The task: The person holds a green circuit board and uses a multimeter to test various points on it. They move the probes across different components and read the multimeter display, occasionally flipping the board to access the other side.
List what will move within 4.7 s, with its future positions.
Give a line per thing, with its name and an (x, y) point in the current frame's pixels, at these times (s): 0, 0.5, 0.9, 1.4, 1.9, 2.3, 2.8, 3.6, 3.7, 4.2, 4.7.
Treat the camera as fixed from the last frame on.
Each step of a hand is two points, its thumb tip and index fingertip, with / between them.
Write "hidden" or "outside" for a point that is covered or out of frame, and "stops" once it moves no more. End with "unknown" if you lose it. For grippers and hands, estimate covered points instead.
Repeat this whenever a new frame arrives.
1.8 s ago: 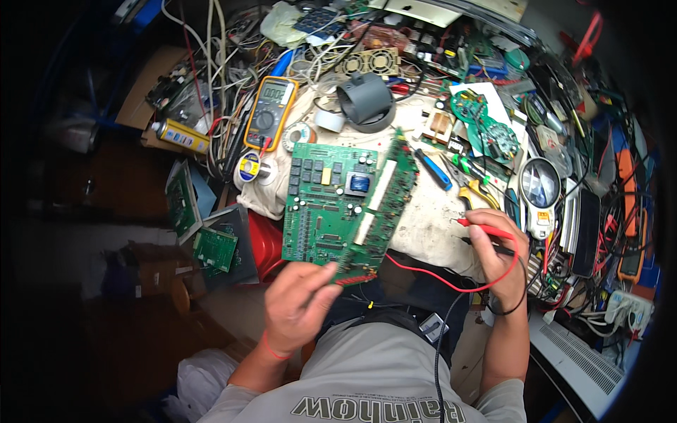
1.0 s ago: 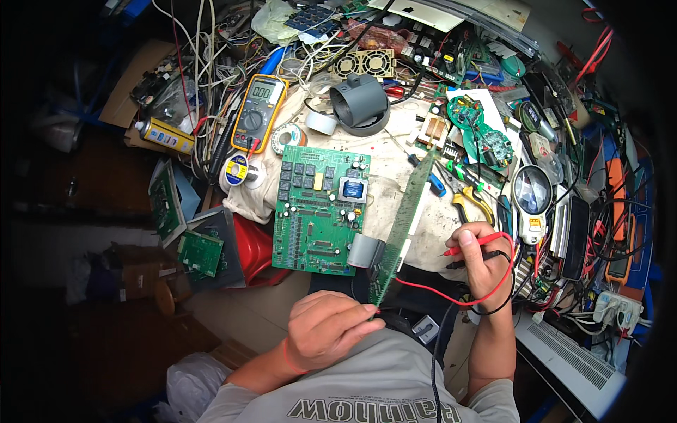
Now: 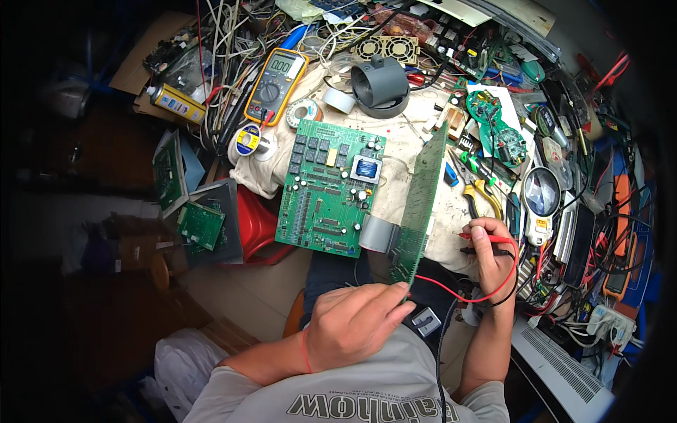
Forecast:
green circuit board with digit displays and buttons: (420, 206) (412, 206) (374, 197) (363, 195) (355, 193) (351, 191) (351, 189) (356, 187) (358, 187) (366, 190) (367, 190)
red and black multimeter probes: (487, 244) (486, 247) (474, 225) (469, 207) (441, 187) (414, 180) (415, 179) (446, 196) (456, 195) (523, 254) (564, 304)
left hand: (407, 307)/(402, 286) (390, 306)/(380, 291) (321, 273)/(312, 264) (301, 258)/(297, 237) (285, 241)/(286, 218) (281, 237)/(283, 211) (281, 234)/(284, 209) (287, 234)/(288, 209) (287, 237)/(289, 210) (295, 246)/(297, 218) (297, 248)/(299, 220)
right hand: (477, 228)/(470, 226) (477, 232)/(472, 230) (470, 224)/(467, 207) (460, 206)/(459, 194) (432, 181)/(425, 173) (412, 190)/(412, 164) (413, 187)/(412, 163) (442, 182)/(434, 163) (448, 190)/(443, 169) (531, 266)/(520, 245) (597, 320)/(595, 300)

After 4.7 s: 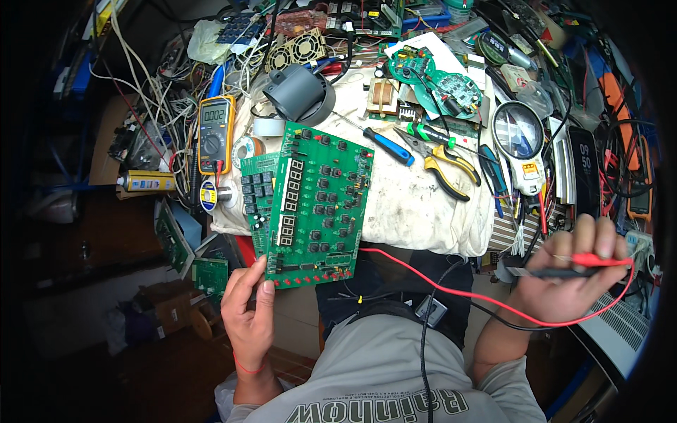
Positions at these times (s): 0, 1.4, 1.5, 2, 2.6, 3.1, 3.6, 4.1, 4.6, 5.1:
red and black multimeter probes: (577, 266) (428, 222) (421, 223) (418, 223) (436, 189) (407, 160) (396, 162) stops
left hand: (271, 283)/(264, 258) (256, 264)/(252, 241) (256, 264)/(252, 242) (258, 265)/(254, 243) (260, 266)/(254, 243) (270, 277)/(263, 253) (278, 284)/(271, 258) (279, 286)/(272, 258) (283, 286)/(276, 260) (295, 290)/(281, 259)
right hand: (623, 277)/(615, 252) (412, 215)/(413, 198) (408, 217)/(407, 200) (408, 220)/(402, 200) (426, 182)/(425, 152) (391, 158)/(389, 131) (380, 161)/(378, 133) (377, 162)/(373, 140) (379, 163)/(375, 146) (380, 165)/(376, 149)

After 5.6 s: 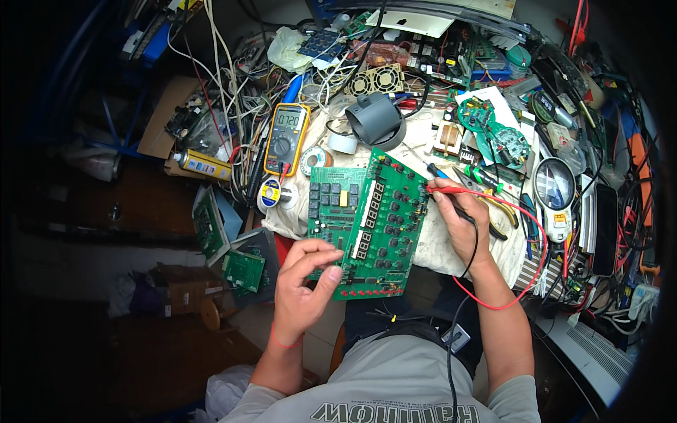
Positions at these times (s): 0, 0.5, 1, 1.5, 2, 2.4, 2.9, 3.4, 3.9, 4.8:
left hand: (340, 271)/(339, 254) (352, 180)/(353, 156) (413, 168)/(391, 162) (418, 187)/(406, 167) (423, 186)/(406, 173) (427, 196)/(409, 175) (425, 195)/(413, 174) (424, 190)/(410, 176) stops

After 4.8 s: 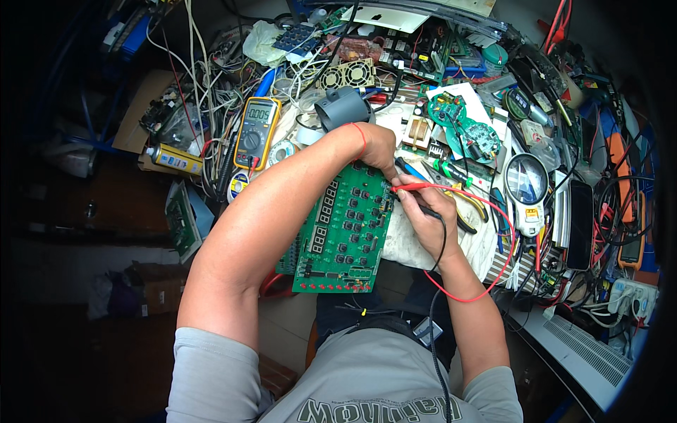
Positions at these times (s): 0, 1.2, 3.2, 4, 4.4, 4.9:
right hand: (401, 194)/(401, 176) (403, 194)/(403, 179) (402, 195)/(402, 179) (401, 194)/(400, 178) (405, 192)/(406, 173) (411, 183)/(416, 164)

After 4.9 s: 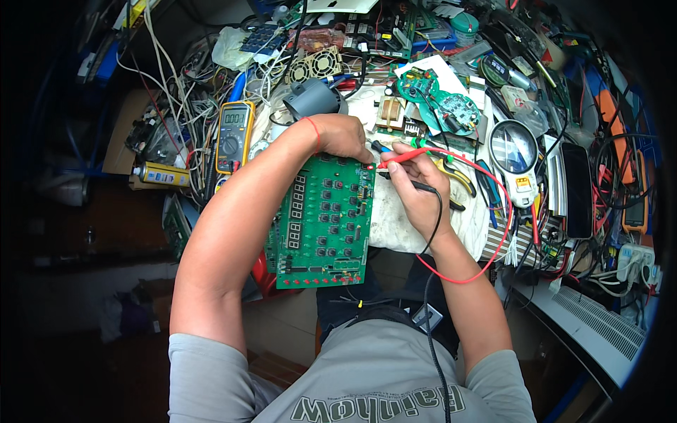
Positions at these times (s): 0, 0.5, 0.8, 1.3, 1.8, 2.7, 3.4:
red and black multimeter probes: (406, 169) (405, 171) (404, 176) (401, 179) (407, 189) (399, 194) (399, 196)
left hand: (374, 165)/(350, 160) (366, 169)/(347, 166) (366, 170)/(346, 167) (362, 175)/(347, 172) stops
right hand: (391, 166)/(394, 145) (389, 167)/(394, 153) (386, 174)/(391, 160) (384, 177)/(386, 165) (389, 182)/(394, 173) (380, 190)/(381, 178) (379, 191)/(381, 179)

